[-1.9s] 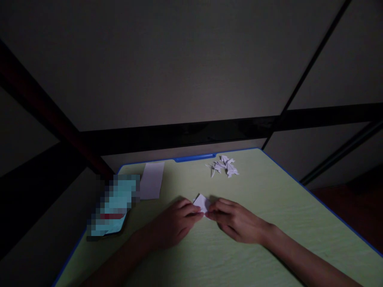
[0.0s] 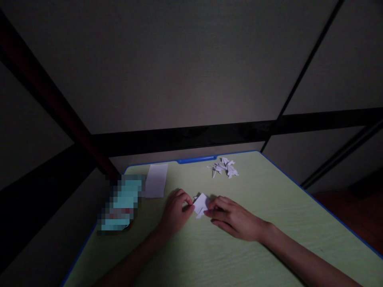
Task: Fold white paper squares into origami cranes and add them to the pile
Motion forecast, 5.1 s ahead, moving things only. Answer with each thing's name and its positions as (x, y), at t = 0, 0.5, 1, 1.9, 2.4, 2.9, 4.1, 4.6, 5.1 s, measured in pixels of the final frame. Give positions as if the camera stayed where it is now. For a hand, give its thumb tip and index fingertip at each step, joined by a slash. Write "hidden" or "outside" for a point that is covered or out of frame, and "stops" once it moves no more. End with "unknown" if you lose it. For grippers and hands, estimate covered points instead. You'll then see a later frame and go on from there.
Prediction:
left hand: (189, 205)/(191, 207) (190, 206)/(190, 208) (191, 206)/(192, 208) (192, 206)/(192, 208) (191, 207)/(192, 208) (191, 206)/(192, 208) (190, 209)/(195, 207) (199, 219)/(205, 220) (200, 217)/(205, 220)
right hand: (215, 224)/(204, 216) (215, 224)/(204, 217) (215, 224)/(204, 217) (215, 220)/(202, 211) (215, 220)/(203, 218) (214, 221)/(202, 222) (213, 217)/(214, 223) stops

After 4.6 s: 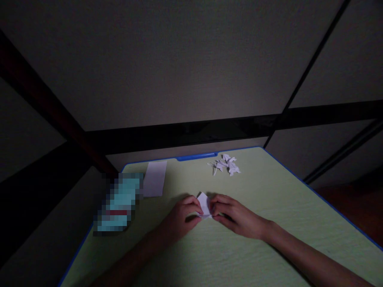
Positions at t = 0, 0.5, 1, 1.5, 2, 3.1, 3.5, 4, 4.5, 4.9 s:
left hand: (199, 219)/(206, 219) (200, 217)/(206, 220) (201, 216)/(205, 219) (201, 211)/(205, 217) (201, 212)/(205, 216) (200, 221)/(204, 225) (198, 224)/(203, 229) stops
right hand: (214, 217)/(214, 223) (214, 217)/(215, 222) (214, 216)/(215, 222) (213, 212)/(212, 219) (209, 210)/(210, 216) (212, 214)/(212, 218) (217, 214)/(213, 223) stops

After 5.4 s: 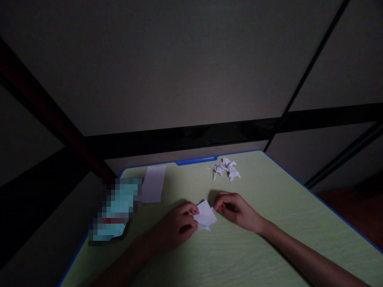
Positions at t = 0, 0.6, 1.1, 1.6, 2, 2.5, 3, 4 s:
left hand: (195, 227)/(197, 234) (194, 228)/(197, 232) (195, 223)/(201, 224) (199, 216)/(202, 223) (199, 217)/(201, 222) (199, 217)/(204, 221) (200, 237)/(205, 223) (194, 229)/(199, 231)
right hand: (216, 209)/(215, 215) (215, 210)/(215, 217) (216, 212)/(215, 218) (216, 215)/(212, 219) (207, 219)/(212, 220) (208, 219)/(212, 220) (204, 216)/(212, 220) (206, 220)/(200, 221)

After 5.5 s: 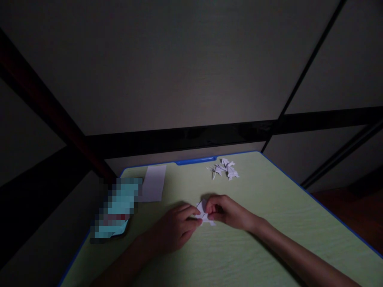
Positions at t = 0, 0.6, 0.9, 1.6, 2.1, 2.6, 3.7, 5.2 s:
left hand: (195, 226)/(202, 228) (195, 226)/(200, 231) (194, 226)/(200, 228) (198, 234)/(203, 234) (195, 230)/(198, 238) (196, 229)/(198, 239) stops
right hand: (208, 218)/(209, 217) (212, 219)/(210, 218) (212, 218)/(209, 219) (219, 224)/(214, 237) (221, 222)/(220, 236) (221, 222)/(220, 234) (209, 236)/(214, 228) (207, 225)/(210, 227)

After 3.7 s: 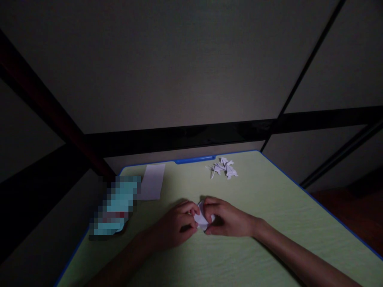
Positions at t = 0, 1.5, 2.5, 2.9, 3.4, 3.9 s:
left hand: (195, 228)/(197, 234) (196, 227)/(196, 235) (197, 228)/(202, 228) (197, 229)/(208, 225) (198, 229)/(208, 228) (197, 230)/(211, 222)
right hand: (207, 234)/(212, 227) (205, 223)/(208, 226) (207, 215)/(206, 221) (210, 215)/(208, 221) (212, 216)/(209, 221) (210, 219)/(209, 220)

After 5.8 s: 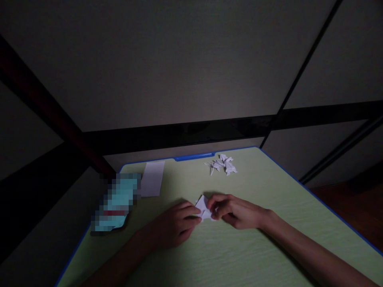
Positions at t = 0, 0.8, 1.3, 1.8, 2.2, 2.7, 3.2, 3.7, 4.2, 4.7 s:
right hand: (222, 214)/(214, 227) (223, 215)/(216, 226) (223, 214)/(223, 228) (216, 210)/(212, 218) (217, 211)/(212, 219) (216, 213)/(212, 219) (215, 214)/(211, 219) (216, 214)/(213, 220) (213, 224)/(209, 226) (211, 230)/(215, 224)

